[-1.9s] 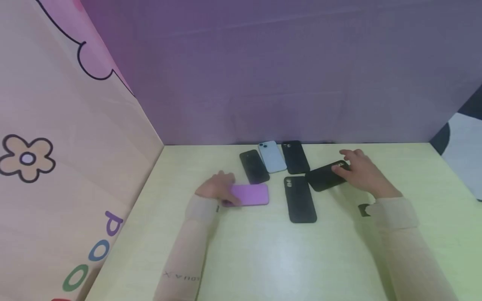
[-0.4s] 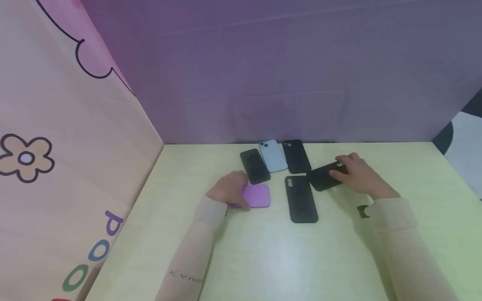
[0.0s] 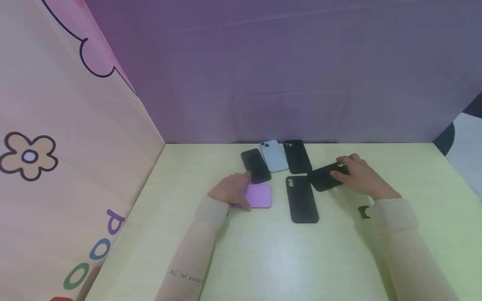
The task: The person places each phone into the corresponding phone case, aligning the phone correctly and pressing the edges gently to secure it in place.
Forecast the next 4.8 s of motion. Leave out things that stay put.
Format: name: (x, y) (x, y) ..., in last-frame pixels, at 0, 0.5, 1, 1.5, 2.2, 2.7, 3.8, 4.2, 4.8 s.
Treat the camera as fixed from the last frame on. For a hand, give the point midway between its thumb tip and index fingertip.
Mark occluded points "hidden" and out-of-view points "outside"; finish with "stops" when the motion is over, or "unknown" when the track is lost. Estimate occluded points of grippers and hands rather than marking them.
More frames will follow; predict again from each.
purple phone: (249, 196) (248, 194) (250, 195) (249, 189) (254, 179) (253, 180) (250, 177) stops
left hand: (252, 194) (252, 194) (243, 185) (242, 183) (244, 162) (244, 160) (249, 162) stops

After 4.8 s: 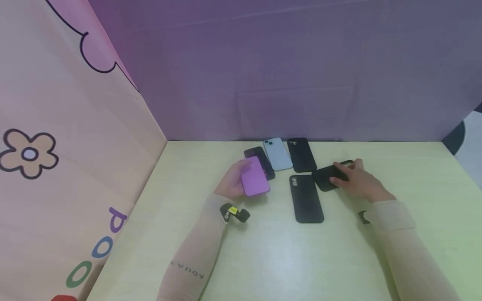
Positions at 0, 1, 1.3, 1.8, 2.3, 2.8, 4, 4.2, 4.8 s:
purple phone: (253, 176) (267, 166) (266, 165) (266, 168) (266, 168) (268, 169) (268, 169) (269, 169) (273, 172)
black phone case: (335, 175) (343, 181) (343, 180) (344, 180) (346, 180) (346, 179) (350, 177) (351, 177) (349, 172)
left hand: (254, 159) (264, 154) (265, 156) (264, 158) (264, 159) (265, 159) (267, 161) (267, 160) (272, 164)
right hand: (333, 170) (333, 171) (332, 172) (332, 173) (332, 174) (340, 173) (349, 171) (349, 171) (350, 165)

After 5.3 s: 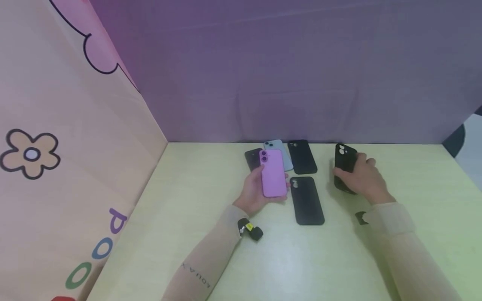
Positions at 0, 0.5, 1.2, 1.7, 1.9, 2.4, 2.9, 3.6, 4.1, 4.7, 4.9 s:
black phone case: (346, 169) (341, 164) (336, 162) (334, 162) (332, 161) (330, 161) (328, 159) (324, 153) (318, 151) (311, 153) (307, 155)
right hand: (348, 161) (342, 157) (337, 156) (334, 157) (333, 156) (331, 156) (330, 156) (325, 151) (320, 147) (313, 150) (309, 152)

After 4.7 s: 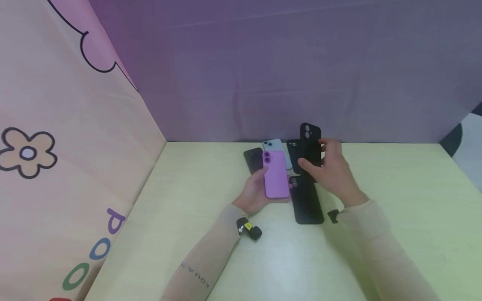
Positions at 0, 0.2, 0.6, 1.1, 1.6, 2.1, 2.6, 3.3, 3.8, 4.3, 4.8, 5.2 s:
black phone case: (310, 152) (306, 154) (303, 157) (301, 160) (300, 161) (298, 163) (297, 165) (295, 168) (293, 169) (290, 171) stops
right hand: (312, 149) (308, 151) (304, 154) (302, 156) (302, 156) (299, 158) (298, 160) (295, 162) (293, 165) (291, 167) (290, 168) (289, 170)

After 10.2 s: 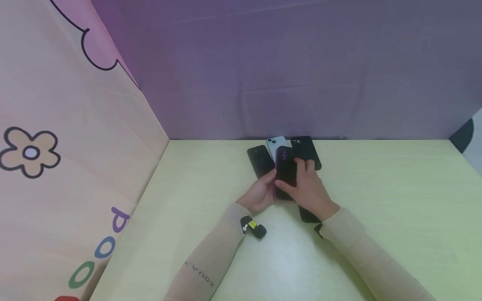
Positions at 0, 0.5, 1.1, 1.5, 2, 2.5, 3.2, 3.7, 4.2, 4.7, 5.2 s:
purple phone: (286, 174) (286, 174) (286, 174) (285, 174) (285, 175) (290, 177) (295, 179) (294, 181) (295, 182) stops
black phone case: (287, 174) (287, 174) (286, 174) (285, 174) (285, 175) (290, 177) (295, 179) (294, 181) (295, 182) stops
left hand: (282, 166) (286, 168) (283, 168) (283, 166) (284, 166) (287, 169) (294, 172) (296, 176) (297, 178) stops
right hand: (287, 170) (288, 171) (288, 172) (290, 171) (295, 166) (303, 157) (310, 157) (310, 158) (308, 159) (302, 156) (300, 156)

